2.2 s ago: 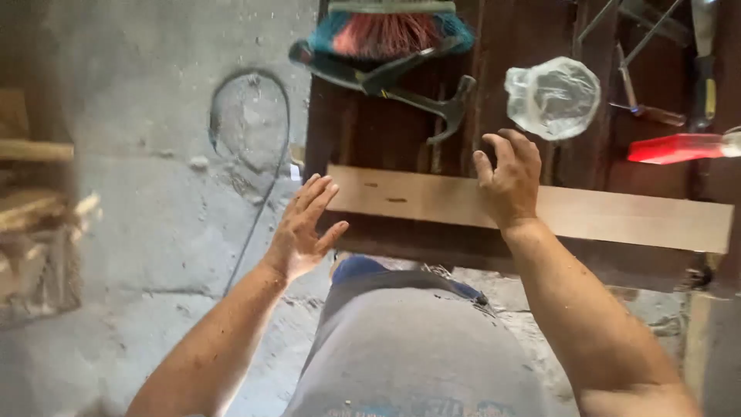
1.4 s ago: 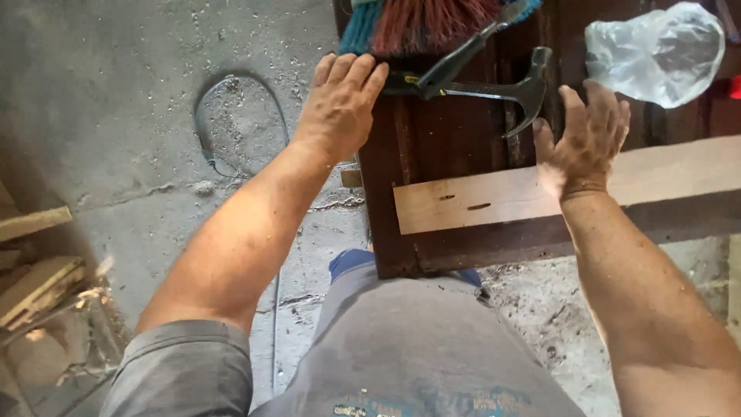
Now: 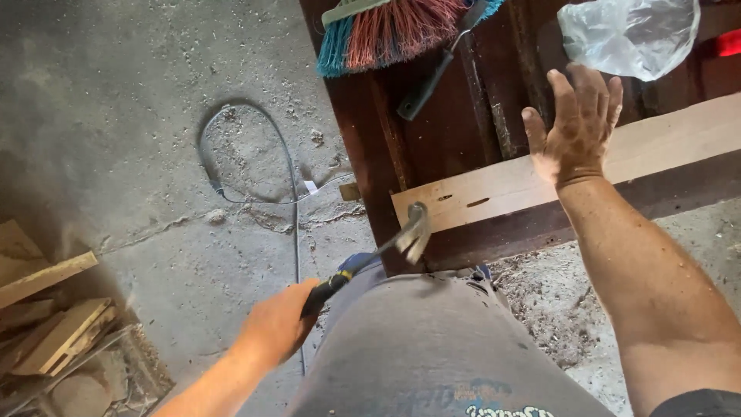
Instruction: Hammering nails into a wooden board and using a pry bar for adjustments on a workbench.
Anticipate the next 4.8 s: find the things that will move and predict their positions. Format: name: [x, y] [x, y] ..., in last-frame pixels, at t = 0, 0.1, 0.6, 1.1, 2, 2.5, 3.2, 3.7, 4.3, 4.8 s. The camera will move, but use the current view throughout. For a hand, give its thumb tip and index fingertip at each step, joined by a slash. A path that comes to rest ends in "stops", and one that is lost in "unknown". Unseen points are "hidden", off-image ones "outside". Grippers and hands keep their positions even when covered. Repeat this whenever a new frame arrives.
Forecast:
claw hammer with black and yellow handle: [361, 265] [363, 259] [361, 273] [384, 267] [472, 211] [519, 213] [532, 199] [544, 213] [651, 224] outside
left hand: [311, 306]/[316, 312] [317, 306]/[317, 301] [310, 315]/[318, 290] [336, 314]/[338, 288] [428, 254]/[416, 242] [468, 257]/[457, 238] [479, 244]/[465, 236] [499, 266]/[485, 251] [606, 267]/[596, 243] outside
right hand: [526, 106]/[550, 76] [530, 105]/[553, 80] [534, 105]/[556, 82] [570, 100]/[577, 73] [698, 85]/[657, 70] [682, 64]/[706, 39] [662, 76]/[698, 34] outside outside/[718, 222] outside

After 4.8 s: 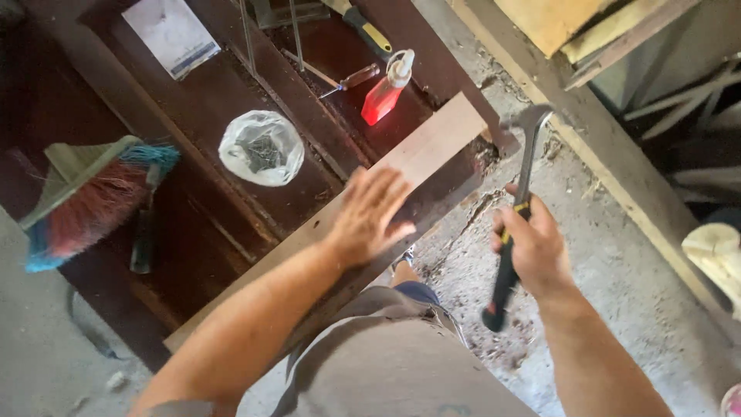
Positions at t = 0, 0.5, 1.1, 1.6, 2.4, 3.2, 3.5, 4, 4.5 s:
claw hammer with black and yellow handle: [520, 206] [515, 150] [525, 139] [456, 191] [416, 202] [449, 226] [471, 236] [479, 240] [472, 232]
left hand: [416, 224]/[411, 182] [425, 204]/[412, 153] [425, 207]/[415, 149] [336, 176]/[323, 148] [331, 183]/[316, 153] [322, 191]/[316, 178] [273, 183]/[283, 175] [243, 167]/[250, 161] [228, 143]/[239, 155]
right hand: [505, 209]/[506, 190] [505, 162]/[500, 173] [525, 155]/[516, 167] [464, 207]/[449, 194] [409, 213]/[407, 191] [454, 256]/[458, 259] [479, 264]/[478, 244] [482, 263]/[492, 261] [480, 258]/[474, 238]

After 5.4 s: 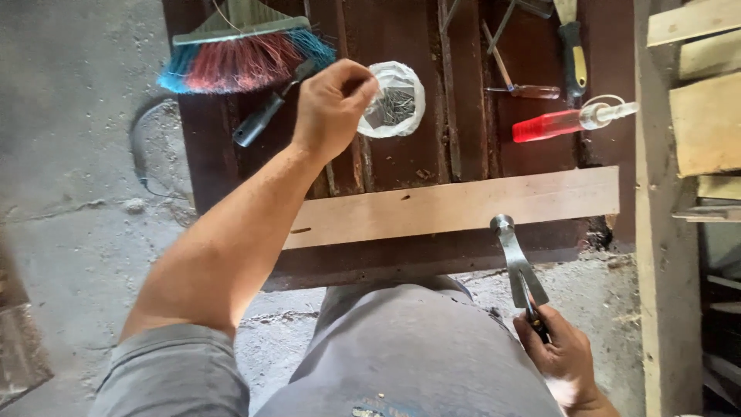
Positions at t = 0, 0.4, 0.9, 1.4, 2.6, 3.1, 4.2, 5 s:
claw hammer with black and yellow handle: [527, 297] [486, 259] [371, 239] [409, 270] [401, 259] [397, 259] [339, 250] [354, 241]
small metal nails: [373, 79] [374, 131] [374, 185] [375, 234] [515, 149] [509, 157] [480, 176] [491, 184]
left hand: [375, 84]/[375, 85] [448, 224]/[450, 226] [353, 244]/[365, 239] [372, 242]/[373, 243] [362, 246]/[371, 245] [356, 248]/[365, 248] [332, 293]/[330, 293] [333, 297]/[332, 287]
right hand: [519, 325]/[527, 305] [467, 280]/[467, 270] [379, 244]/[383, 231] [381, 255]/[381, 244] [522, 150]/[519, 148] [516, 155]/[514, 156] [480, 174]/[478, 176] [485, 185]/[483, 177]

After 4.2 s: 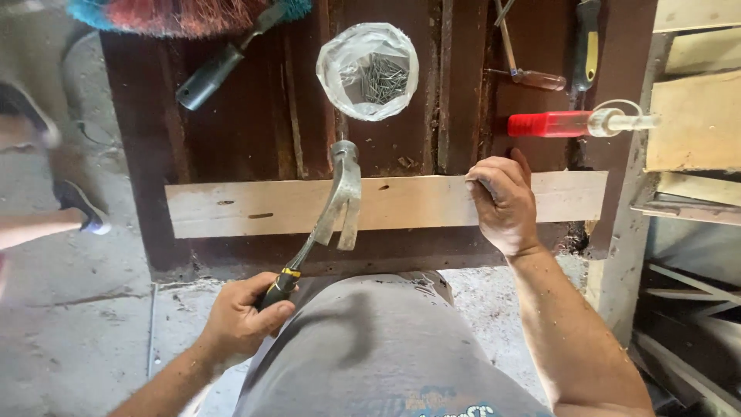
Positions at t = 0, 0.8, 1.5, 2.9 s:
claw hammer with black and yellow handle: [304, 253] [322, 250] [400, 230] [413, 226]
small metal nails: [470, 180] [480, 188] [483, 188] hidden
left hand: [293, 304]/[291, 300] [293, 315]/[293, 302] [367, 280]/[369, 255] [375, 272]/[375, 244]

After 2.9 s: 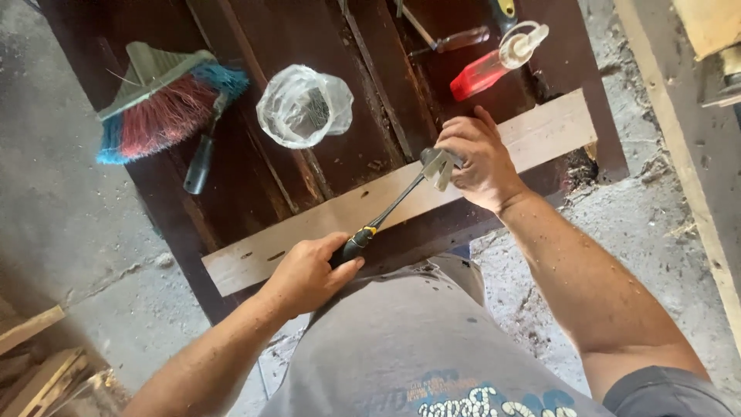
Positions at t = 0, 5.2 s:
right hand: [431, 164]/[436, 151] [507, 406]/[508, 396]

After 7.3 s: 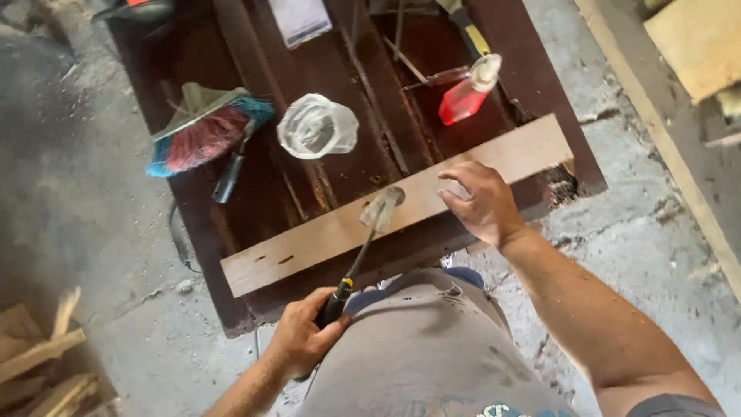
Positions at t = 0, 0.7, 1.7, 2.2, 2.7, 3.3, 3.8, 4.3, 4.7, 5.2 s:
claw hammer with black and yellow handle: [354, 268] [288, 303] [344, 242] [370, 232] [380, 229] [376, 226] [366, 228] [352, 239] [357, 241] [376, 226]
left hand: [346, 318]/[345, 300] [281, 356]/[286, 336] [325, 290]/[326, 277] [353, 280]/[354, 258] [358, 273]/[360, 251] [355, 271]/[356, 248] [347, 275]/[350, 252] [334, 287]/[338, 260] [338, 290]/[342, 262] [355, 271]/[357, 246]
right hand: [440, 192]/[441, 174] [472, 150]/[500, 130] [427, 180]/[425, 176] [431, 177]/[430, 173] [432, 174]/[434, 179] [431, 172]/[436, 176] [434, 181]/[433, 169] [429, 179]/[426, 167] [427, 177]/[423, 170] [429, 176]/[429, 176]

